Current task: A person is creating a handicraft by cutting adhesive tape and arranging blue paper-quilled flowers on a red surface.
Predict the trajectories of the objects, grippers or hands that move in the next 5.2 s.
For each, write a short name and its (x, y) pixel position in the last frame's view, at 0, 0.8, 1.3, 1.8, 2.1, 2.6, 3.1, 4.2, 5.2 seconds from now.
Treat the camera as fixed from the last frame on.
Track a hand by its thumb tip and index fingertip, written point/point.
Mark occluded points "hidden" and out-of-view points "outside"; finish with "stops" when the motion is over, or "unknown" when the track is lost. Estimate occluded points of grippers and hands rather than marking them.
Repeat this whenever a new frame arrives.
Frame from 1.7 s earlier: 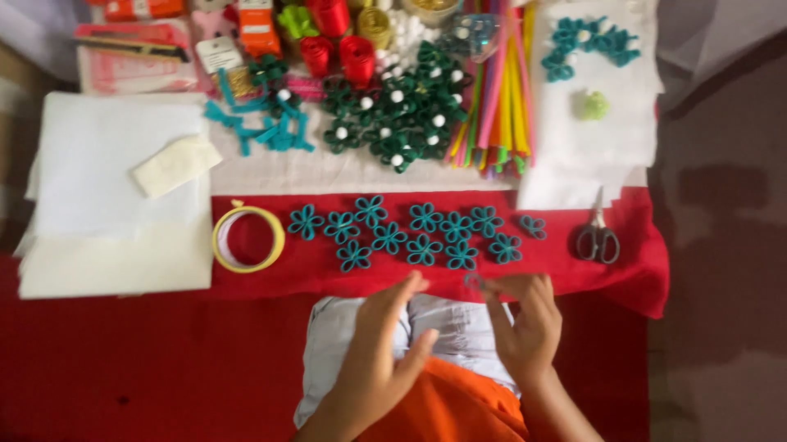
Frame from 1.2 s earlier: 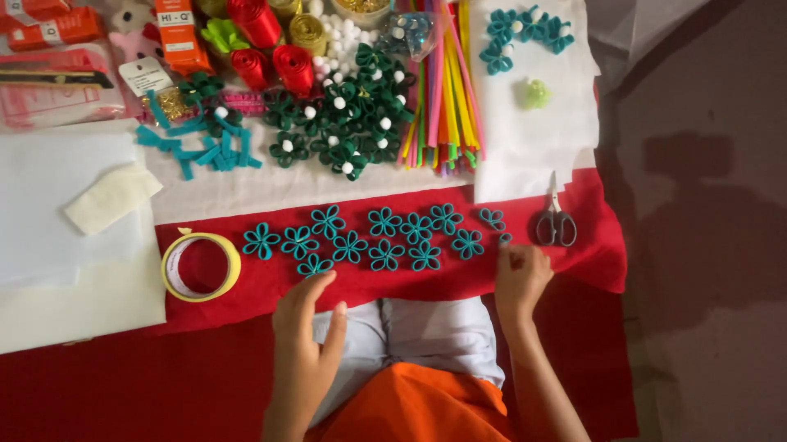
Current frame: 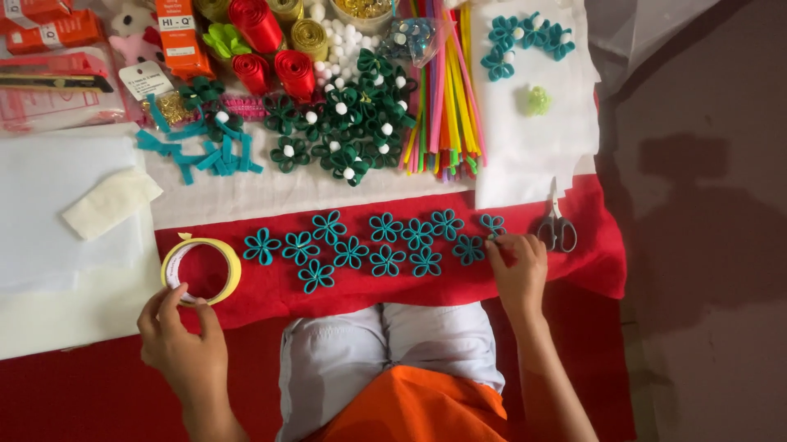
yellow tape roll: (200, 271) (200, 271) (200, 271) (200, 271) (200, 268) (225, 297) (330, 411) (338, 405) (344, 409)
black-handled scissors: (556, 222) (556, 222) (556, 222) (556, 222) (556, 221) (567, 223) (434, 377) (440, 371) (438, 393)
left hand: (197, 304)/(185, 288) (223, 302)/(199, 285) (241, 297)/(211, 277) (244, 298)/(211, 277) (238, 292)/(220, 288) (257, 351)/(236, 338) outside outside outside
right hand: (489, 246)/(498, 241) (491, 246)/(499, 238) (498, 248)/(501, 239) (494, 249)/(507, 236) (553, 240)/(570, 231) (565, 239)/(567, 228) (436, 432)/(406, 357) (455, 413)/(434, 378) outside/(400, 355)

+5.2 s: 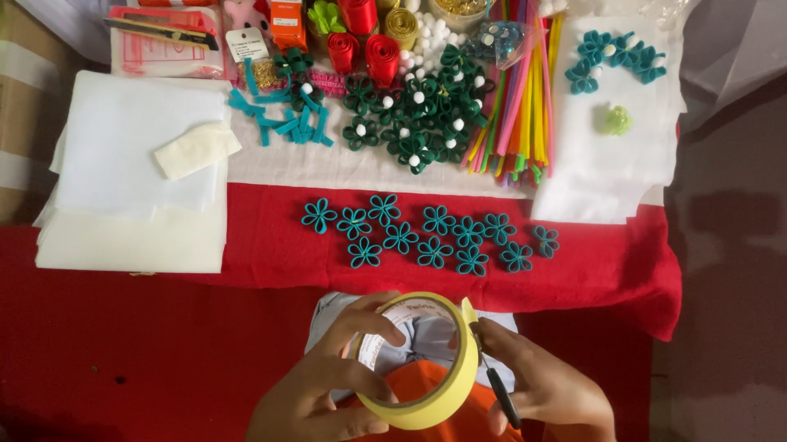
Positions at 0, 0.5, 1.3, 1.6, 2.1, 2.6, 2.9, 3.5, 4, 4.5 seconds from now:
yellow tape roll: (414, 360) (388, 363) (373, 360) (377, 359) (376, 359) (374, 362) (366, 356) (332, 277) (252, 217) (252, 217)
black-handled scissors: (492, 376) (509, 377) (503, 388) (499, 383) (498, 381) (495, 380) (492, 378) (485, 387) (444, 363) (449, 359)
small piece of yellow tape: hidden hidden hidden hidden hidden hidden hidden (432, 362) (413, 317) (408, 316)
left hand: (388, 428)/(385, 412) (336, 414)/(342, 393) (308, 364)/(321, 353) (317, 369)/(324, 357) (310, 365)/(323, 356) (309, 364)/(321, 353) (304, 361)/(315, 350) (279, 303)/(307, 281) (287, 251)/(266, 235) (394, 328)/(391, 319)
right hand: (487, 438)/(450, 338) (524, 426)/(491, 387) outside/(497, 406) (536, 439)/(490, 401) (532, 430)/(495, 399) (523, 405)/(502, 395) (513, 420)/(494, 391) outside/(469, 380) (462, 417)/(429, 364) (452, 413)/(447, 355)

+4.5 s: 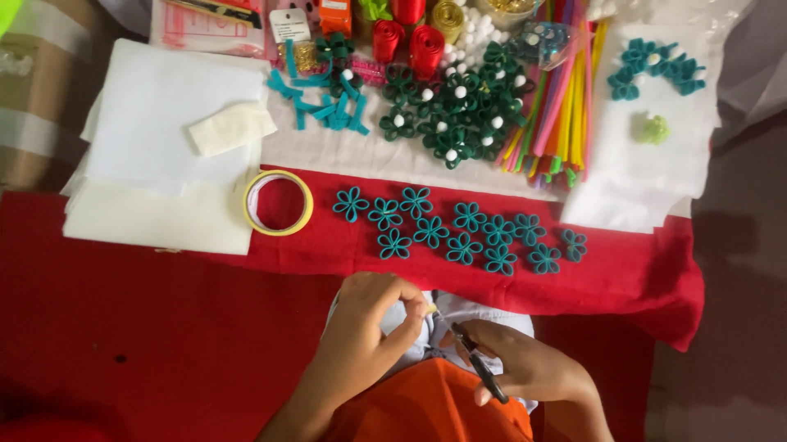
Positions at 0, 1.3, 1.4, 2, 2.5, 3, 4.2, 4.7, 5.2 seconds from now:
black-handled scissors: (471, 354) (628, 264) stops
teal petal strip: hidden hidden hidden hidden hidden hidden (359, 142) (478, 283) (459, 316)
teal strip: hidden hidden hidden hidden (331, 73) (352, 112) (354, 160) stops
small piece of yellow tape: (430, 308) (309, 214) (309, 212) (307, 213) (306, 215) (305, 213) (310, 213) (417, 256) (442, 275)
left hand: (421, 318)/(419, 309) (321, 228)/(306, 212) (319, 227)/(305, 211) (316, 229)/(302, 212) (314, 230)/(301, 215) (312, 229)/(301, 214) (316, 230)/(307, 215) (422, 286)/(417, 257) (451, 320)/(444, 278)
right hand: (470, 407)/(462, 351) (318, 136)/(316, 125) (296, 117)/(301, 101) (298, 103)/(296, 93) (342, 74)/(343, 67) (353, 99)/(349, 81) (364, 138)/(349, 126) (464, 284)/(458, 271) (461, 326)/(461, 308)

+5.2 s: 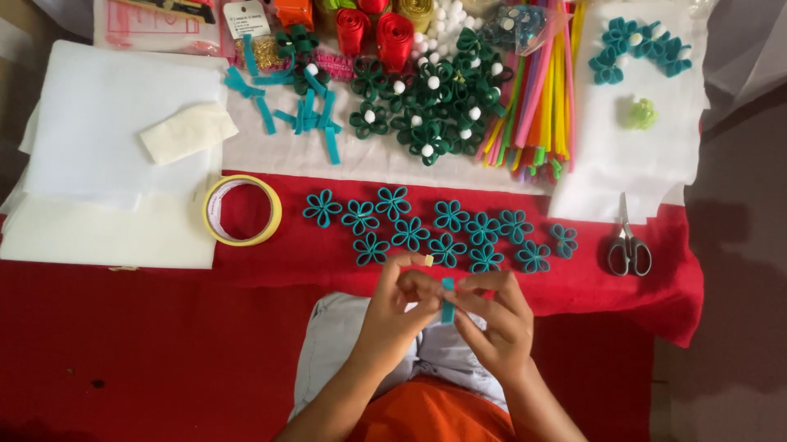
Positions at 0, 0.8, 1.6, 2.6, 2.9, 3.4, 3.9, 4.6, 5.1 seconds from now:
teal petal strip: (448, 301) (457, 295) (454, 310) (448, 311) (448, 312) (449, 315) (454, 321) (452, 323) (466, 310)
small piece of yellow tape: (428, 260) (435, 268) (468, 286) (474, 309) (467, 312) (466, 310) hidden hidden hidden
left hand: (439, 306)/(431, 263) (448, 308)/(434, 267) (445, 327)/(439, 273) (449, 322)/(448, 305) (450, 323)/(448, 307) (453, 323)/(453, 306) (451, 329)/(454, 315) (454, 328)/(455, 303) (458, 355)/(454, 292)
right hand: (450, 312)/(449, 293) (459, 311)/(462, 304) (464, 328)/(475, 283) (474, 319)/(474, 310) (465, 325)/(466, 316) (463, 322)/(467, 310) (462, 328)/(469, 314) (463, 328)/(468, 321) (473, 322)/(481, 313)

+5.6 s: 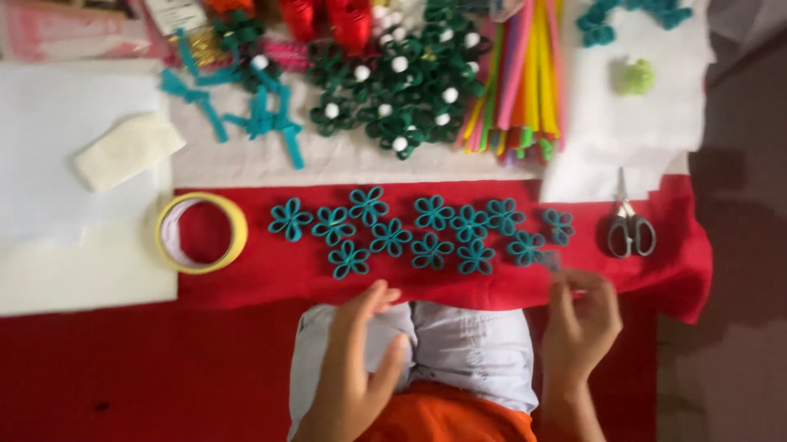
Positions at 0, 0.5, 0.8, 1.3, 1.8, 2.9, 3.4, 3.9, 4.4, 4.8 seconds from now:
teal petal strip: (551, 262) (600, 253) (604, 253) (570, 230) (570, 226) (574, 229) (588, 235) (589, 232) stops
left hand: (403, 345)/(382, 288) (360, 304)/(340, 264) (356, 301)/(342, 268) (358, 303)/(346, 271) (368, 304)/(356, 270) (369, 303)/(361, 271) stops
right hand: (558, 285)/(563, 276) (611, 259)/(615, 261) (596, 262)/(606, 256) (577, 239)/(573, 230) (584, 233)/(573, 225) (580, 241)/(574, 229) (585, 260)/(598, 243) (586, 252)/(593, 242) (614, 240)/(615, 225) (602, 245)/(598, 228)

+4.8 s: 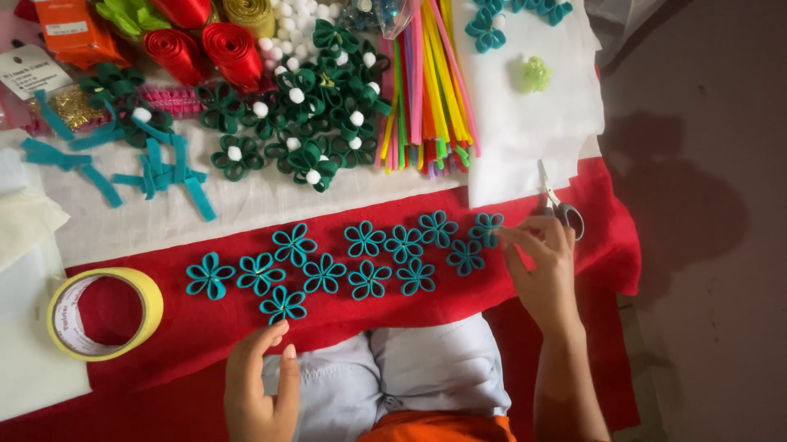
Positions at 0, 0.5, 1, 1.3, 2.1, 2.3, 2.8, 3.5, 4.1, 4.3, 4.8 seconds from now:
yellow tape roll: (105, 313) (105, 313) (105, 313) (105, 313) (105, 313) (105, 313) (105, 313) (105, 313) (83, 327) (73, 334) outside
black-handled scissors: (556, 207) (556, 207) (556, 207) (556, 207) (556, 207) (556, 207) (556, 207) (556, 207) (541, 220) (558, 228) (464, 387)
left hand: (294, 356)/(281, 326) (297, 357)/(286, 327) (296, 357)/(285, 327) (296, 358)/(285, 328) (298, 357)/(287, 327) (298, 355)/(286, 326) (296, 357)/(285, 327) (285, 361)/(275, 332) (173, 345)/(36, 334) (147, 334)/(3, 329) outside/(223, 393)
right hand: (504, 246)/(496, 231) (501, 245)/(497, 226) (515, 229)/(502, 212) (519, 234)/(509, 218) (500, 251)/(483, 235) (485, 248)/(478, 236) (499, 235)/(492, 224) (528, 229)/(518, 213) (548, 240)/(559, 229) (557, 245)/(564, 231) (452, 365)/(437, 356)

